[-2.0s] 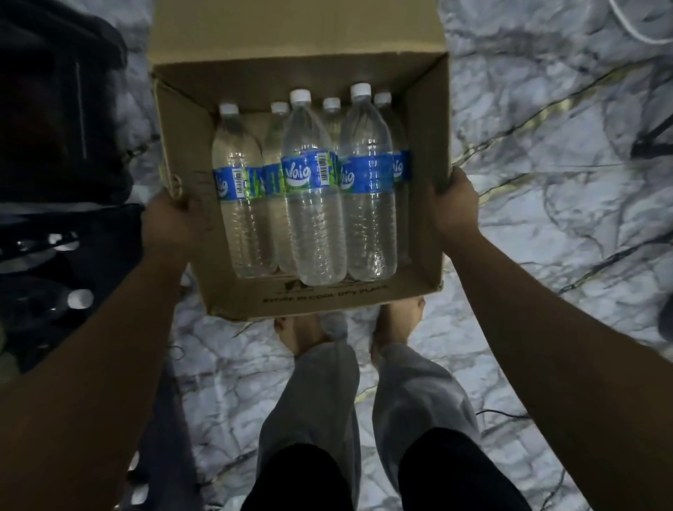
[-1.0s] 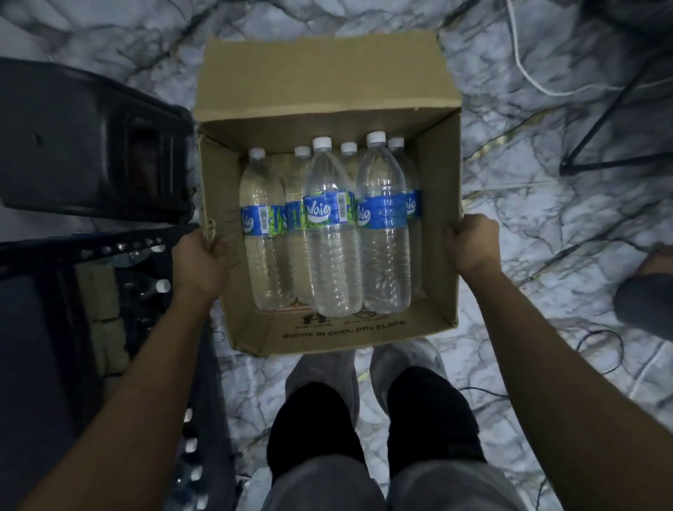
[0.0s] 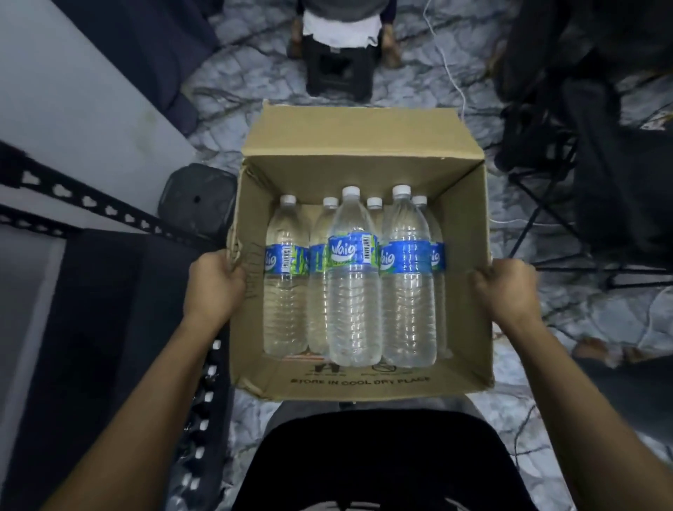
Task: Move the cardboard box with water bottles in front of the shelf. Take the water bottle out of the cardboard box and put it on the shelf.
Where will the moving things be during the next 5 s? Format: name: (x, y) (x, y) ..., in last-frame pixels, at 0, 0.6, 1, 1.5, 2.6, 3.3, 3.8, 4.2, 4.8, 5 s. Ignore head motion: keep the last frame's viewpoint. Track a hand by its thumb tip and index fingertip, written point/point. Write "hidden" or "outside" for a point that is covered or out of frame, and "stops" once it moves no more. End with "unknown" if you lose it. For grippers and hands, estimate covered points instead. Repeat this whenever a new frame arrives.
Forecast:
open cardboard box: (361, 269) (331, 326) (298, 432) (278, 501) (283, 400) stops
clear water bottle with blue label: (353, 276) (335, 342) (296, 464) outside (285, 411) (282, 410) (289, 399) (289, 400) (274, 434) (252, 467)
clear water bottle with blue label: (407, 276) (375, 300) (314, 407) (286, 484) (287, 389) (285, 387) (293, 373) (293, 370) (281, 392) (257, 417)
clear water bottle with blue label: (375, 219) (301, 265) (245, 377) (232, 454) (265, 383) stops
clear water bottle with blue label: (435, 272) (388, 264) (323, 347) (294, 419) (291, 364) stops
clear water bottle with blue label: (285, 274) (277, 379) (277, 490) outside (289, 429) stops
clear water bottle with blue label: (320, 274) (306, 369) (280, 504) outside (283, 425) stops
left hand: (238, 264)/(241, 268) (228, 440)/(240, 455) outside outside (282, 462)/(286, 466) (300, 425)/(290, 435) (294, 387)/(288, 407) (297, 391)/(292, 398) (290, 429)/(280, 430) (271, 458)/(258, 461)
right hand: (481, 272)/(494, 289) (418, 236)/(439, 248) (341, 310)/(361, 322) (303, 383)/(318, 396) (296, 348)/(304, 348) (302, 381)/(297, 372) (296, 390)/(295, 362) (299, 383)/(298, 369) (294, 402)/(288, 390) (273, 429)/(263, 411)

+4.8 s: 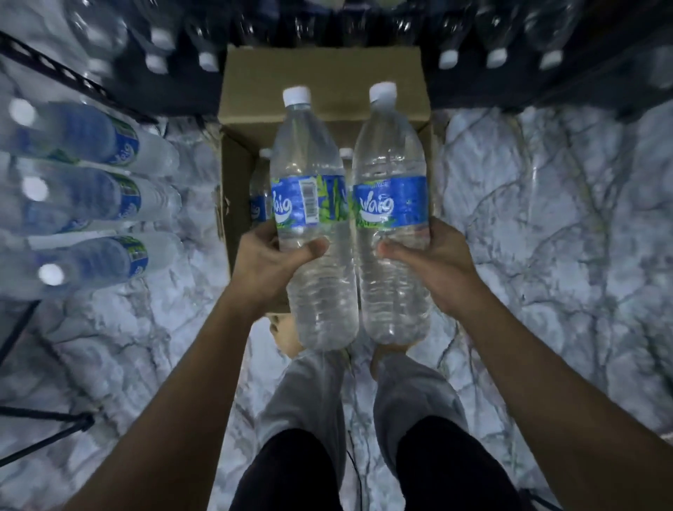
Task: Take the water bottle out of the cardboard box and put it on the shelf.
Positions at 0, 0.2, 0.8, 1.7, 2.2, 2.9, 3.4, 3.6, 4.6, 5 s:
clear water bottle with blue label: (313, 219) (304, 205) hidden hidden hidden hidden hidden hidden hidden hidden
clear water bottle with blue label: (391, 216) (440, 189) hidden hidden hidden hidden hidden hidden hidden hidden
left hand: (321, 248)/(312, 227) (318, 252)/(304, 213) unknown
right hand: (376, 250)/(389, 228) (410, 252)/(439, 203) unknown

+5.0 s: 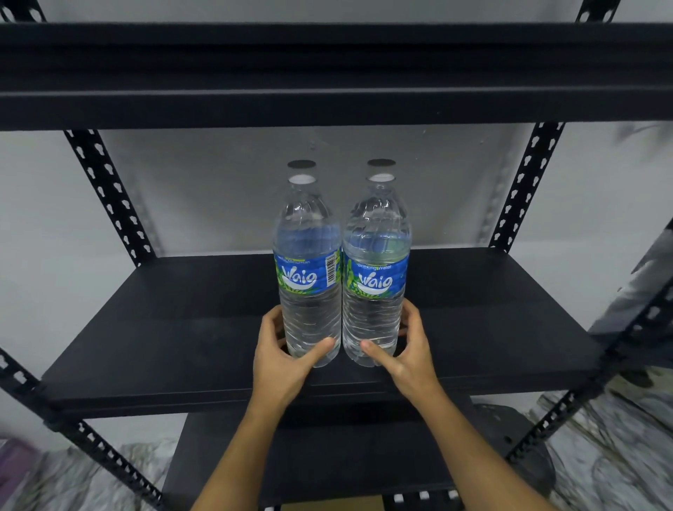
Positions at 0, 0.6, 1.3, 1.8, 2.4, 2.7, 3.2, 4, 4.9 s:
clear water bottle with blue label: (308, 274) (312, 273) (385, 259) (447, 219) (448, 194) stops
clear water bottle with blue label: (375, 275) (378, 274) (441, 259) (495, 222) (487, 197) (491, 197) (494, 203) stops
left hand: (334, 346)/(295, 306) (327, 345)/(299, 308) (393, 332)/(362, 300) (448, 281)/(418, 259) (449, 250)/(425, 234) (454, 252)/(424, 232) (430, 297)/(417, 281) (344, 461)/(339, 449) outside
right hand: (361, 343)/(391, 298) (359, 343)/(389, 298) (419, 325)/(446, 290) (470, 280)/(491, 255) (469, 251)/(484, 230) (469, 251)/(484, 230) (469, 281)/(480, 267) (397, 457)/(408, 430) outside

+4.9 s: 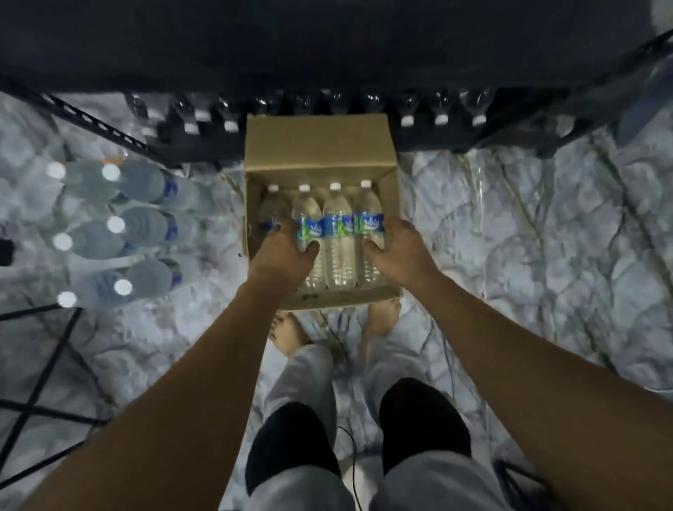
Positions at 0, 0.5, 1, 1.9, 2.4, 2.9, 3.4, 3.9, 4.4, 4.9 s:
clear water bottle with blue label: (369, 233) (369, 233) (368, 228) (366, 236) (378, 239) (560, 106) hidden hidden hidden hidden
left hand: (316, 243)/(301, 227) (348, 220)/(325, 205) (343, 200)/(331, 200) (343, 245)/(330, 211) (340, 252)/(322, 225) (334, 204)/(260, 74) unknown
right hand: (361, 238)/(378, 228) (358, 221)/(376, 208) (349, 206)/(363, 197) (352, 248)/(369, 219) (368, 250)/(385, 218) (429, 185)/(515, 37) unknown

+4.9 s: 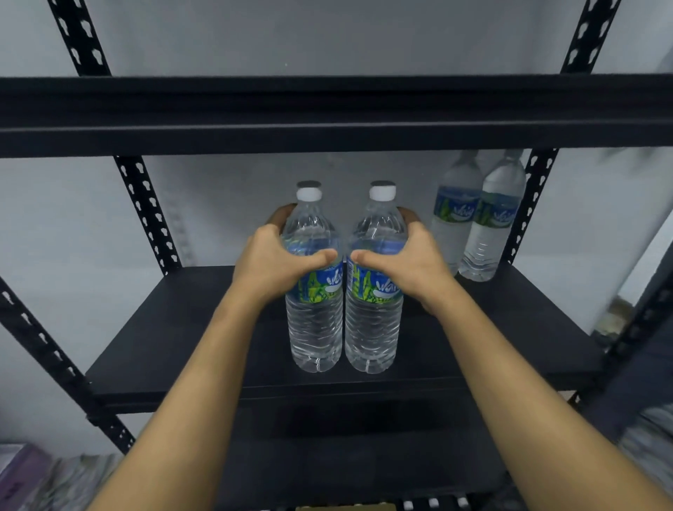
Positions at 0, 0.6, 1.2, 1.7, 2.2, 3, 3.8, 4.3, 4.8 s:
left hand: (340, 255)/(310, 212) (326, 328)/(293, 288) (326, 350)/(300, 310) (328, 347)/(300, 311) (325, 346)/(299, 310) (332, 348)/(297, 306) (330, 349)/(298, 306) (315, 348)/(304, 313) (316, 347)/(302, 313)
right hand: (350, 254)/(383, 224) (363, 336)/(394, 289) (361, 353)/(386, 308) stops

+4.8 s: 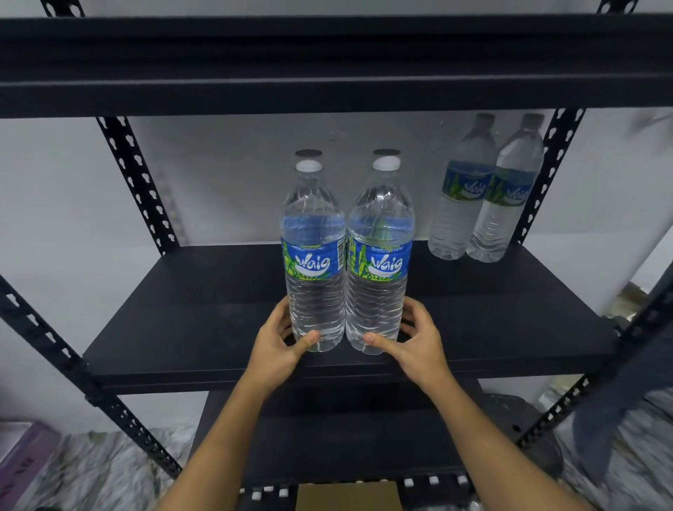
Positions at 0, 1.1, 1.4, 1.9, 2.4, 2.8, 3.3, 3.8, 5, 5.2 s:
clear water bottle with blue label: (313, 258) (313, 218) (316, 198) (319, 191) (317, 198) (317, 198) hidden hidden hidden hidden
clear water bottle with blue label: (379, 260) (364, 217) (361, 198) (361, 191) (362, 197) (362, 197) hidden hidden hidden hidden
left hand: (317, 335)/(302, 298) (320, 288)/(307, 260) (320, 261)/(310, 239) (325, 256)/(313, 245) (326, 345)/(315, 329) (318, 493)/(314, 463) outside outside outside outside
right hand: (364, 338)/(389, 296) (353, 288)/(370, 256) (352, 264)/(364, 240) (350, 249)/(363, 238) (370, 338)/(375, 323) (383, 486)/(388, 457) outside outside outside outside

